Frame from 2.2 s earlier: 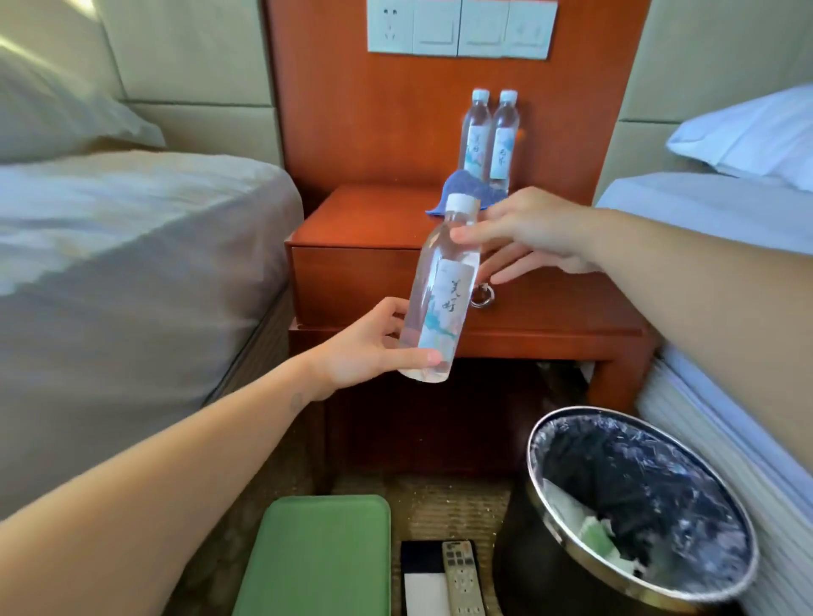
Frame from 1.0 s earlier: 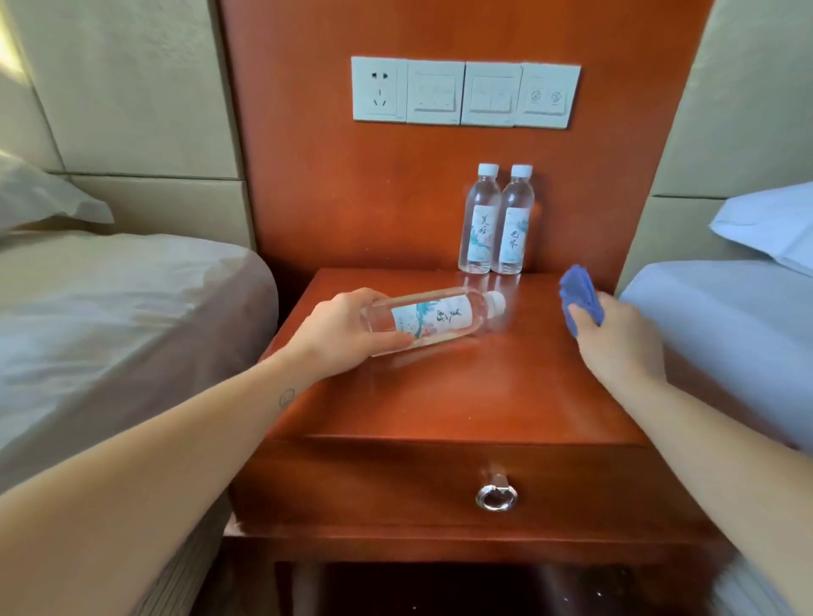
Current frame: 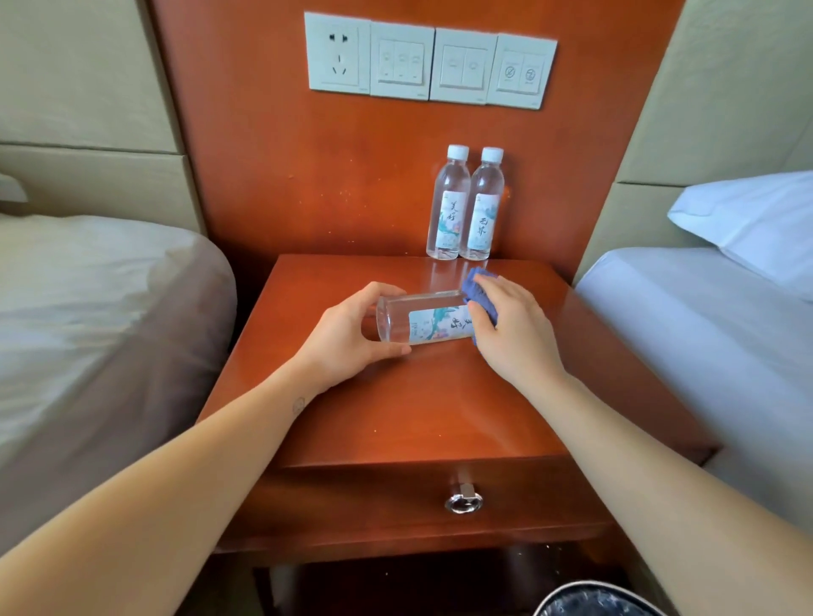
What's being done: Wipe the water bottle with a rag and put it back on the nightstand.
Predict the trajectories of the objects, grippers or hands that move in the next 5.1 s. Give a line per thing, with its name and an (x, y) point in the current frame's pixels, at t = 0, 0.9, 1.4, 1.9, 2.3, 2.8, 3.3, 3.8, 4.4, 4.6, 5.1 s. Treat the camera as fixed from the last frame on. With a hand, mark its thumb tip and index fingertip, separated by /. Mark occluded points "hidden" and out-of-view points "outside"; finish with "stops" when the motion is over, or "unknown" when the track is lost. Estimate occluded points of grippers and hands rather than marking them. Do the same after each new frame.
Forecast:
clear water bottle with white cap: (441, 318) (440, 316) (446, 322) (447, 325) (447, 325) (462, 326) (452, 323) (447, 324) (453, 314) stops
blue rag: (481, 292) (472, 313) (533, 320) (498, 321) (499, 326) (560, 327) (543, 318) (505, 317) (467, 304) (519, 299) (536, 301)
left hand: (408, 352)/(404, 298) (402, 347)/(394, 299) (421, 323)/(394, 300) (425, 352)/(405, 317) (409, 355)/(408, 311) (431, 352)/(408, 315) (425, 353)/(401, 313) (421, 335)/(401, 318) (411, 335)/(396, 316) (425, 343)/(403, 309) (423, 346)/(401, 310)
right hand: (479, 302)/(480, 276) (411, 315)/(400, 286) (480, 295)/(476, 285) (435, 315)/(422, 291) (430, 320)/(425, 302) (512, 298)/(504, 308) (488, 291)/(481, 303) (441, 310)/(436, 299) (404, 306)/(399, 291) (477, 297)/(470, 286) (490, 289)/(491, 281)

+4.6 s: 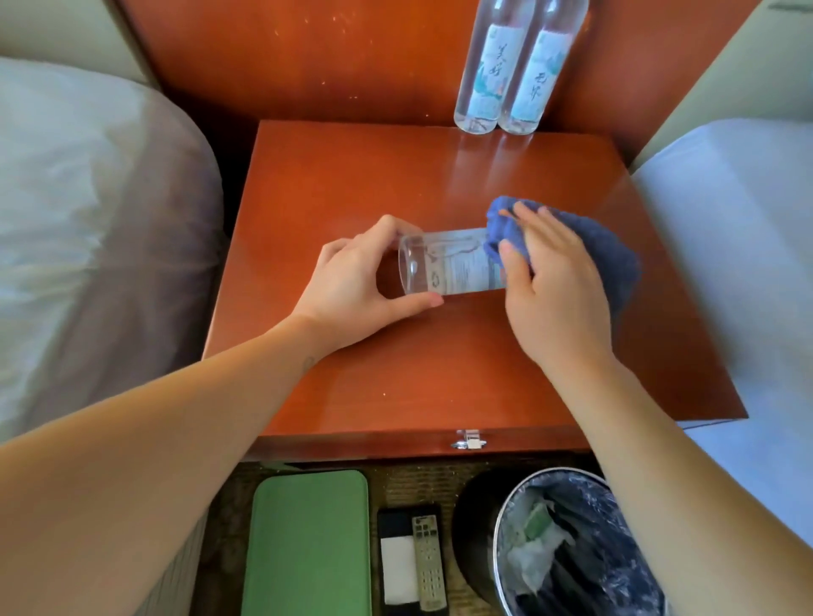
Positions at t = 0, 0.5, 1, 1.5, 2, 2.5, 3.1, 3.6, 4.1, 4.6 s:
clear water bottle with white cap: (483, 258) (487, 256) (483, 243) (497, 253) (498, 267) (498, 255) (502, 261) (498, 263) (504, 266) (495, 284)
blue rag: (572, 254) (594, 250) (494, 260) (513, 260) (605, 266) (516, 246) (599, 284) (581, 292) (589, 303) (588, 328)
left hand: (445, 297)/(420, 241) (441, 298)/(418, 240) (417, 273)/(400, 252) (428, 286)/(416, 224) (440, 273)/(421, 227) (428, 284)/(413, 234) (444, 292)/(424, 238) (440, 287)/(424, 227) (443, 266)/(420, 225) (442, 308)/(424, 243)
right hand: (516, 236)/(509, 208) (535, 224)/(537, 201) (402, 255)/(399, 222) (424, 250)/(425, 217) (541, 255)/(541, 229) (429, 251)/(425, 221) (565, 262)/(550, 214) (545, 296)/(549, 235) (548, 301)/(541, 252) (547, 325)/(550, 291)

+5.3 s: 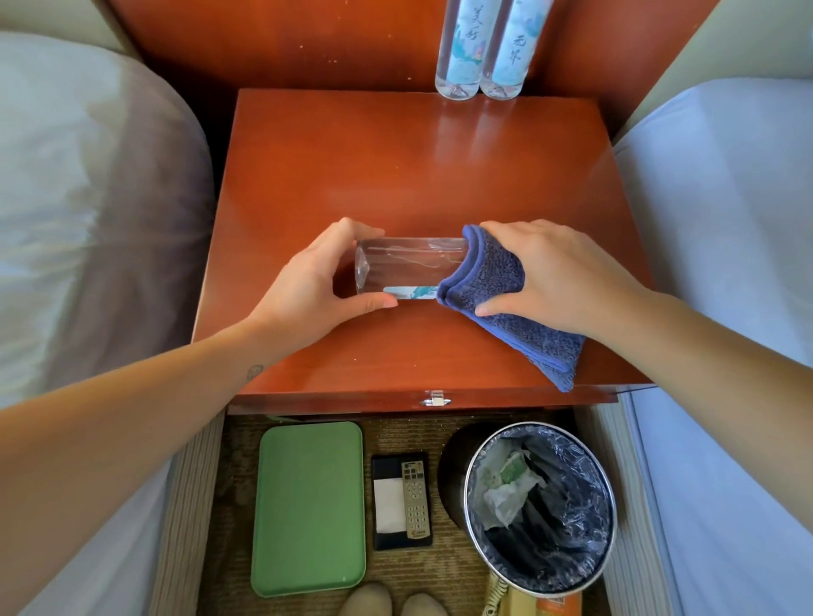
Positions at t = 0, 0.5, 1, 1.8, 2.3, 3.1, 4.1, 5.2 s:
clear water bottle with white cap: (445, 268) (423, 271) (416, 270) (403, 245) (406, 261) (409, 93) (590, 22) (578, 6)
blue rag: (508, 298) (448, 287) (417, 258) (450, 227) (465, 247) (494, 294) stops
left hand: (397, 303)/(382, 239) (374, 308)/(360, 242) (351, 243)/(370, 237) (397, 300)/(391, 239) (380, 309)/(383, 232) (417, 100)/(400, 42) (460, 150)/(458, 118) (459, 148)/(456, 118)
right hand: (469, 308)/(476, 230) (391, 299)/(386, 212) (360, 222)/(388, 212) (457, 164)/(479, 181) (430, 202)/(450, 206) (407, 176)/(433, 86) (546, 75)/(593, 58) (540, 63)/(595, 33)

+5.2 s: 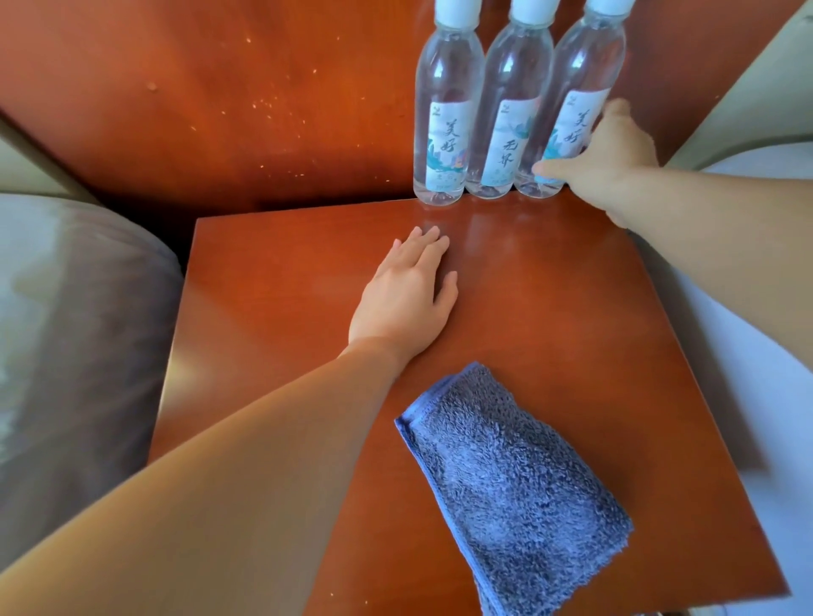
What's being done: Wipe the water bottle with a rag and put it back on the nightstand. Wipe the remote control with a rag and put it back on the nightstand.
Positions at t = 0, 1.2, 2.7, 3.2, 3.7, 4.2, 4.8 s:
beige remote control: outside outside outside outside outside (350, 505) (357, 453)
left hand: (447, 268)/(441, 230) outside outside outside outside (384, 589)/(320, 497) (348, 556)/(319, 442)
right hand: (534, 162)/(597, 121) outside outside outside outside outside/(359, 574) (450, 481)/(463, 397)

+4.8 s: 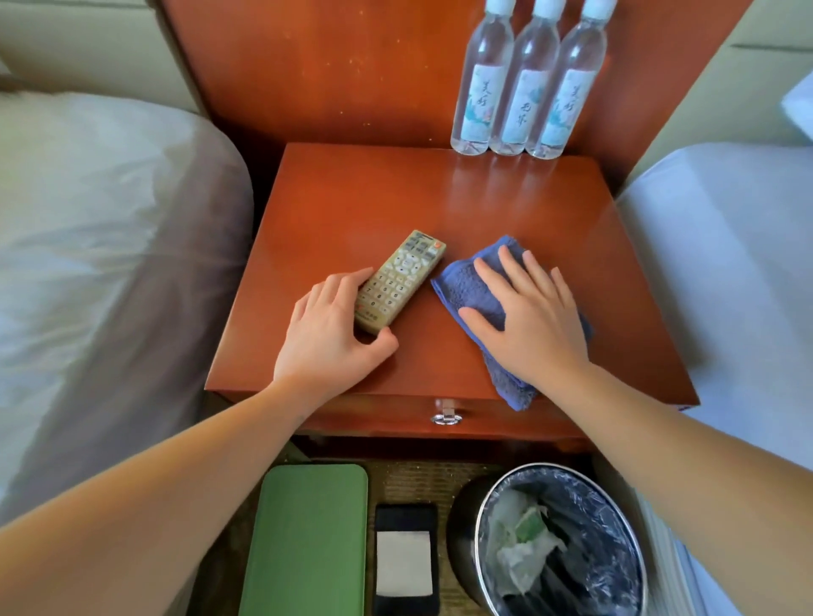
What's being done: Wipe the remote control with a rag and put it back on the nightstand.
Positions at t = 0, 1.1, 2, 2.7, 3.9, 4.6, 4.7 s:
blue rag: (506, 315) (517, 310) (499, 300) (524, 285) (451, 298) (484, 275) (485, 277)
beige remote control: (399, 279) (401, 261) (419, 270) (427, 267) (418, 272) (401, 262) (400, 268)
left hand: (390, 326)/(373, 269) (397, 303)/(388, 246) (401, 303)/(388, 268) (405, 302)/(388, 259) (395, 301)/(379, 257) (369, 291)/(379, 245) (370, 299)/(380, 249)
right hand: (462, 306)/(477, 257) (493, 286)/(493, 256) (449, 265)/(465, 241) (494, 239)/(483, 224) (402, 276)/(388, 255) (432, 249)/(421, 237) (434, 265)/(426, 245)

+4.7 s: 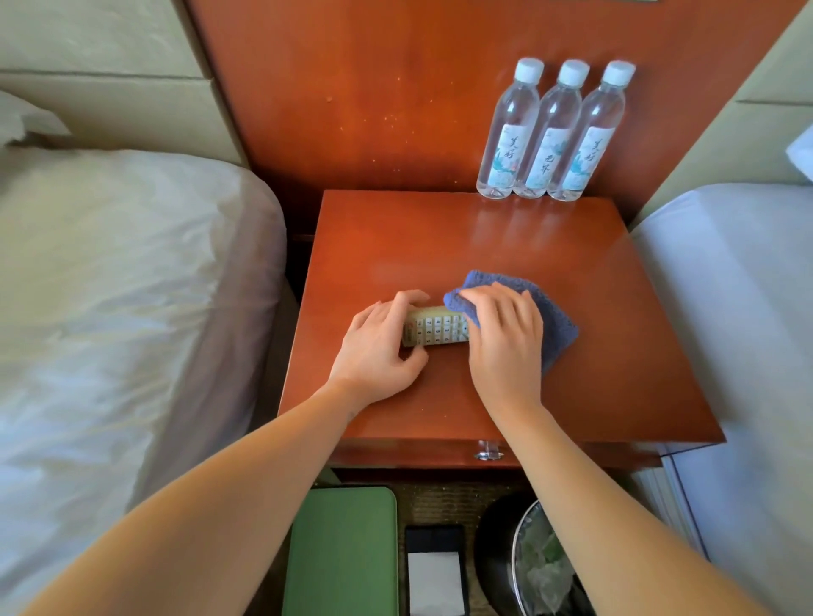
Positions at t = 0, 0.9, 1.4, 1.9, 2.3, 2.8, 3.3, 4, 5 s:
blue rag: (521, 323) (504, 332) (497, 331) (510, 335) (538, 367) (502, 363) (498, 361) (496, 362) (520, 354)
beige remote control: (452, 325) (445, 327) (437, 328) (448, 332) (457, 344) (446, 343) (444, 342) (447, 339) (452, 341)
left hand: (418, 347)/(426, 300) (426, 335)/(421, 311) (431, 339)/(420, 313) (431, 344)/(420, 322) (428, 370)/(431, 323) (414, 357)/(411, 319) stops
right hand: (477, 316)/(468, 296) (450, 325)/(448, 299) (447, 330)/(443, 300) (462, 333)/(455, 302) (503, 354)/(493, 317) (457, 352)/(451, 319) (453, 343)/(454, 318) (454, 357)/(452, 328) (482, 322)/(471, 321)

